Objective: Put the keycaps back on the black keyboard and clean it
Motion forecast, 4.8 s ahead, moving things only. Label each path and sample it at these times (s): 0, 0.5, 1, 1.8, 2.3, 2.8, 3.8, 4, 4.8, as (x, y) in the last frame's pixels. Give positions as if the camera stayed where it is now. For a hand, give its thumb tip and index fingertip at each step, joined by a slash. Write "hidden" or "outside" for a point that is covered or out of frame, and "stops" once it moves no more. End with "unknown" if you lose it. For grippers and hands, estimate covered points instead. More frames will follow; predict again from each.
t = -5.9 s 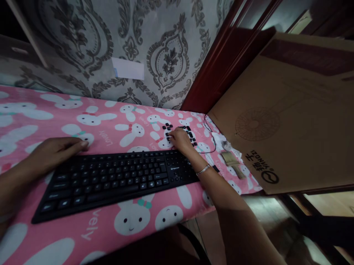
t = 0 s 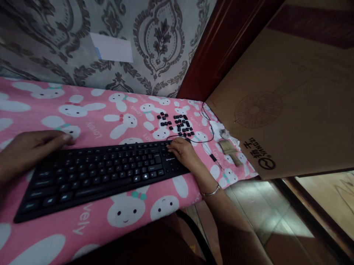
black keycap: (171, 128) (171, 128) (171, 128) (175, 128) (177, 144) (173, 146) hidden hidden hidden
black keycap: (162, 124) (162, 124) (162, 124) (162, 124) (162, 124) (162, 124) (162, 124) (162, 124) (171, 149)
right hand: (168, 148)/(167, 152) (167, 147)/(168, 155) (175, 127)/(171, 126) (176, 131)/(171, 125) (178, 145)/(174, 141) (175, 148)/(170, 147) (174, 138)/(170, 140) (167, 124)/(163, 121) (172, 150)/(170, 148)

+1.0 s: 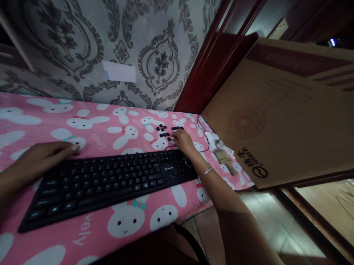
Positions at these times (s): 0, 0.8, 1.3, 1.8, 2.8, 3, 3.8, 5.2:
black keycap: (169, 138) (174, 139) (176, 154) (172, 155) hidden hidden hidden hidden
black keycap: (161, 135) (161, 135) (161, 135) (161, 135) (161, 135) (161, 135) (170, 159) hidden
right hand: (173, 138)/(170, 137) (175, 142)/(170, 136) (176, 154)/(173, 151) (174, 157)/(169, 157) (173, 149)/(169, 150) (166, 135)/(163, 133) (171, 159)/(169, 157) (165, 167)/(159, 167)

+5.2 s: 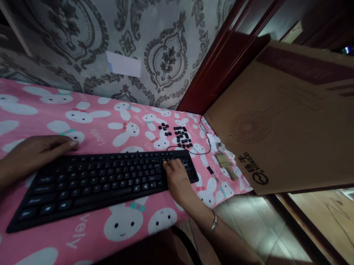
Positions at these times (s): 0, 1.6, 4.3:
black keycap: (166, 134) (176, 161) hidden
black keycap: (170, 134) (170, 134) (179, 155)
right hand: (166, 168)/(160, 167) (177, 160)/(175, 158) (180, 155)/(177, 153)

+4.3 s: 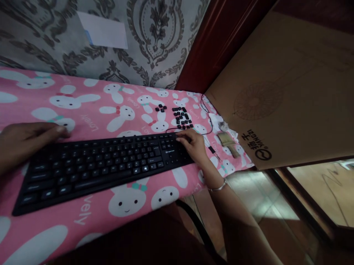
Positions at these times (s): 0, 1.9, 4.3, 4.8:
black keycap: (157, 109) (157, 109) (174, 161) (169, 162)
right hand: (178, 137)/(175, 135) (177, 147)/(170, 144) (175, 160)/(171, 157) (171, 162)/(167, 165)

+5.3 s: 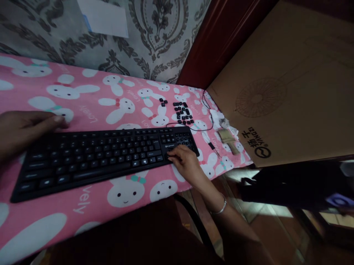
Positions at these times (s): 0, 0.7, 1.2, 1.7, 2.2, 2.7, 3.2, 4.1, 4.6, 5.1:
right hand: (171, 156)/(167, 157) (172, 155)/(167, 156) (170, 155)/(166, 157) (169, 156)/(166, 158) (175, 165)/(162, 155) (172, 147)/(165, 144) (168, 100)/(163, 99) stops

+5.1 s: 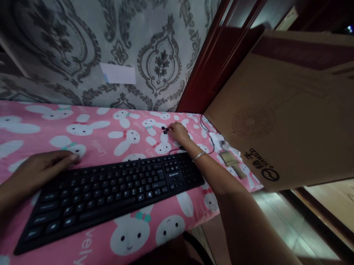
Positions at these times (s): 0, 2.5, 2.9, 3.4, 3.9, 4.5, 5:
black keycap: (168, 129) (179, 166) (176, 177) hidden hidden hidden hidden
right hand: (171, 129)/(167, 128) (179, 165)/(176, 162) (178, 179)/(174, 178) (179, 179)/(174, 183) (179, 183)/(173, 184) (169, 129)/(165, 127) (164, 127)/(162, 128)

